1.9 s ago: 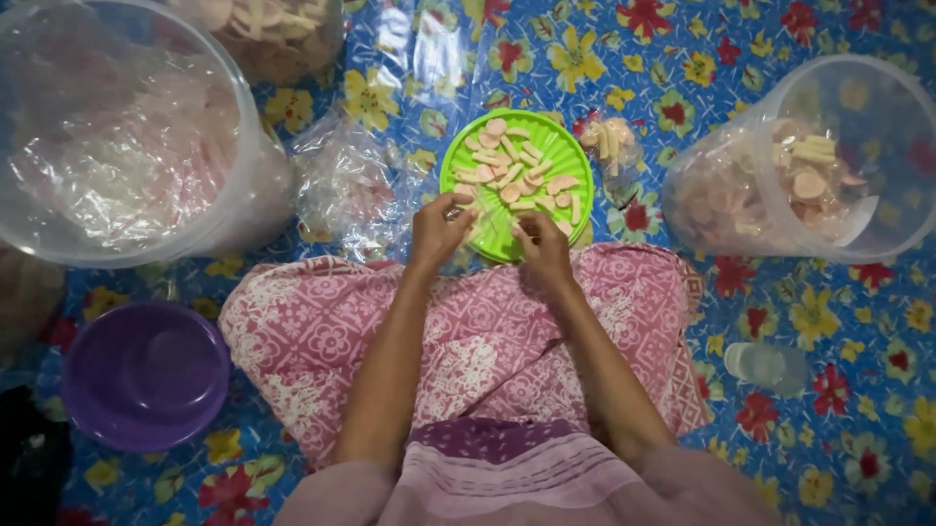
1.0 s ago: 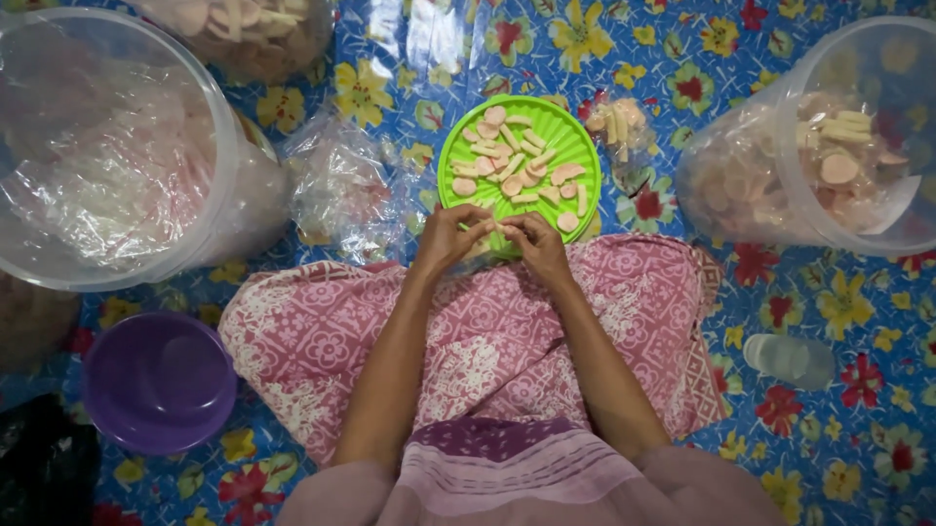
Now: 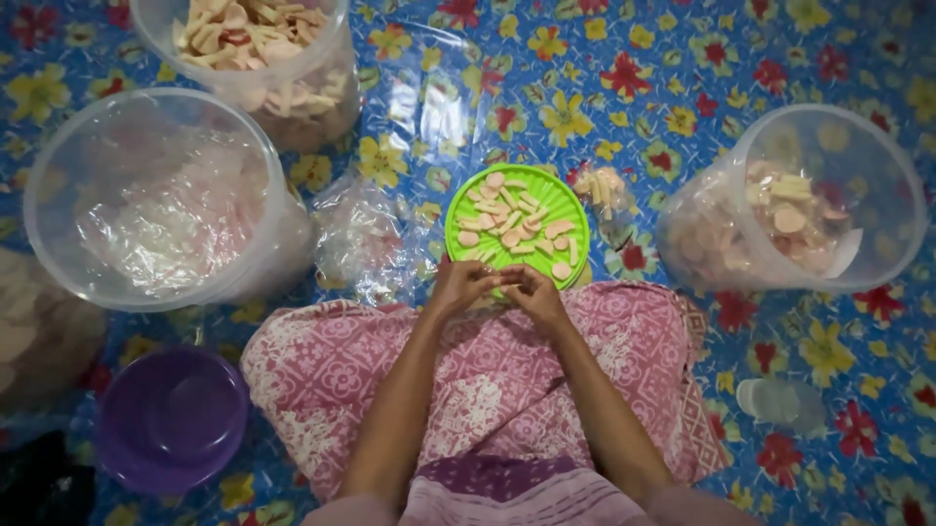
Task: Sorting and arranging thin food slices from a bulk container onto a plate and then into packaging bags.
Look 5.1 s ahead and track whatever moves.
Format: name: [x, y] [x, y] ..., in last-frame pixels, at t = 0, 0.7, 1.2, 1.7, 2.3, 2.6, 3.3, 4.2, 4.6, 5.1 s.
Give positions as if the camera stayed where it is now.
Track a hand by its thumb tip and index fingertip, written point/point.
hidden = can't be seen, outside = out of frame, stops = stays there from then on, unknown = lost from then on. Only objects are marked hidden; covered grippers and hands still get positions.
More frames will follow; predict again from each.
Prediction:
small clear plastic bag of food slices: [494, 291] [496, 295] [488, 294] [488, 296] [484, 294] [483, 292] [603, 190] stops
left hand: [497, 287]/[493, 279] [502, 289]/[501, 280] [495, 278]/[494, 274] [498, 276]/[496, 274] [488, 263]/[495, 274] [482, 256]/[492, 269] [474, 260]/[473, 251] [401, 261]/[400, 253] [437, 287]/[439, 268] [469, 263]/[468, 262]
right hand: [500, 290]/[501, 270] [497, 304]/[499, 280] [500, 292]/[499, 283] [503, 286]/[507, 284] [504, 282]/[505, 289] [507, 282]/[508, 289] [605, 237]/[595, 238] [568, 270]/[567, 261] [566, 270]/[565, 261] [517, 298]/[519, 283]

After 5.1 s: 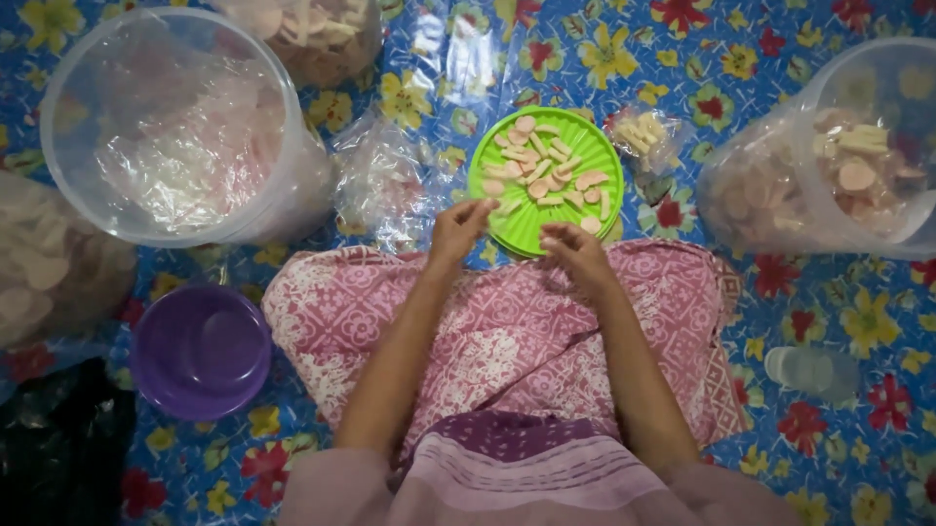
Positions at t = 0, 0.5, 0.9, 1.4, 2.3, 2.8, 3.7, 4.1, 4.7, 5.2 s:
small clear plastic packaging bag: [494, 197] [518, 234] [516, 226] [526, 238] [525, 240] [536, 228] [489, 178] [492, 173] [498, 170] [512, 188]
bunch of pink and yellow food slices: [541, 165] [541, 165] [541, 165] [541, 165] [541, 165] [541, 165] [538, 153] [536, 154] [532, 183] [532, 183]
left hand: [492, 204]/[490, 203] [526, 221]/[515, 205] [503, 207]/[501, 206] [536, 238]/[525, 231] [527, 236]/[518, 237] [534, 235]/[532, 207] [475, 180]/[469, 166] [482, 178]/[475, 166] [489, 181]/[482, 168] [503, 197]/[497, 183]
right hand: [540, 245]/[543, 229] [526, 242]/[527, 241] [533, 234]/[532, 229] [528, 240]/[527, 237] [542, 250]/[525, 247] [546, 238]/[541, 233] [528, 177]/[531, 156] [499, 169]/[506, 131] [579, 194]/[582, 174] [567, 213]/[563, 200]

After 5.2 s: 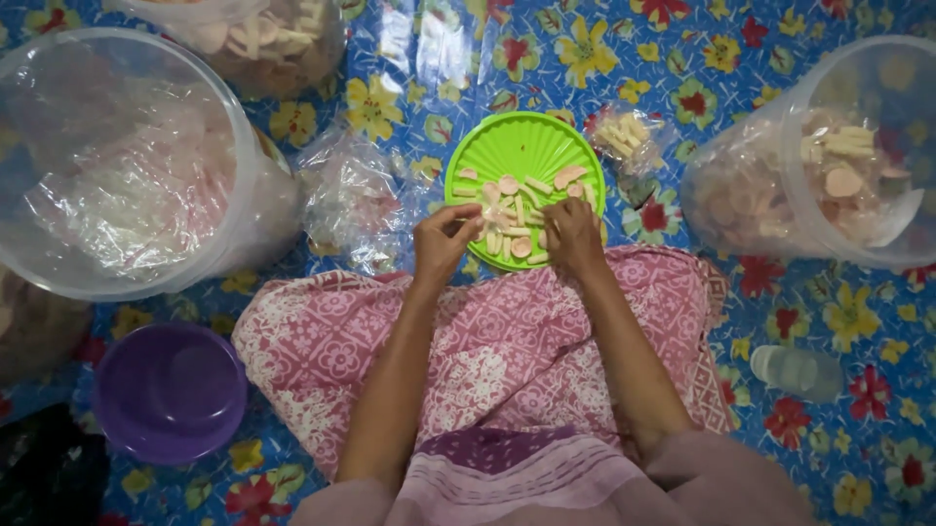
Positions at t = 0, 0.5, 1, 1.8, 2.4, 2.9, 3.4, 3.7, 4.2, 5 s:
small clear plastic packaging bag: [490, 210] [506, 236] [507, 243] [507, 247] [500, 229] [492, 227] [507, 243] [508, 245] [509, 248] [508, 240]
left hand: [481, 221]/[474, 206] [494, 239]/[493, 223] [494, 245]/[497, 227] [504, 251]/[503, 232] [490, 233]/[490, 213] [480, 226]/[476, 211] [489, 247]/[493, 228] [495, 256]/[500, 234] [504, 262]/[509, 230] [513, 250]/[505, 210]
right hand: [548, 228]/[543, 216] [529, 237]/[535, 224] [519, 251]/[520, 238] [517, 245]/[521, 234] [543, 227]/[545, 221] [514, 256]/[525, 235] [522, 239]/[531, 231] [521, 241]/[530, 235] [524, 241]/[531, 235] [518, 242]/[532, 224]

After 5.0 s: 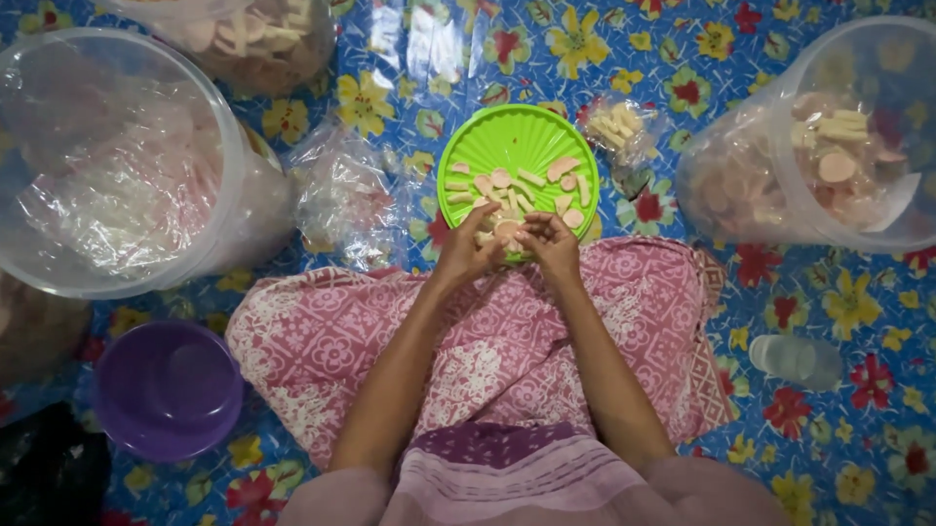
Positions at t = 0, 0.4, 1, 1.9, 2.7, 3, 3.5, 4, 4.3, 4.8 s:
small clear plastic packaging bag: [505, 234] [505, 232] [474, 224] [501, 236] [497, 236] [496, 231] [494, 236] [493, 245] [495, 248] [495, 253]
left hand: [510, 244]/[501, 204] [507, 238]/[503, 200] [479, 220]/[471, 195] [490, 238]/[489, 214] [496, 241]/[495, 212] [500, 239]/[497, 212] [500, 236]/[499, 225] [491, 236]/[490, 228] [491, 235]/[490, 229] [494, 239]/[490, 236]
right hand: [515, 236]/[529, 218] [518, 235]/[528, 211] [511, 256]/[515, 233] [518, 236]/[524, 224] [513, 237]/[519, 225] [508, 243]/[519, 218] [502, 240]/[511, 220] [501, 251]/[503, 242] [500, 254]/[505, 241] [500, 255]/[501, 249]

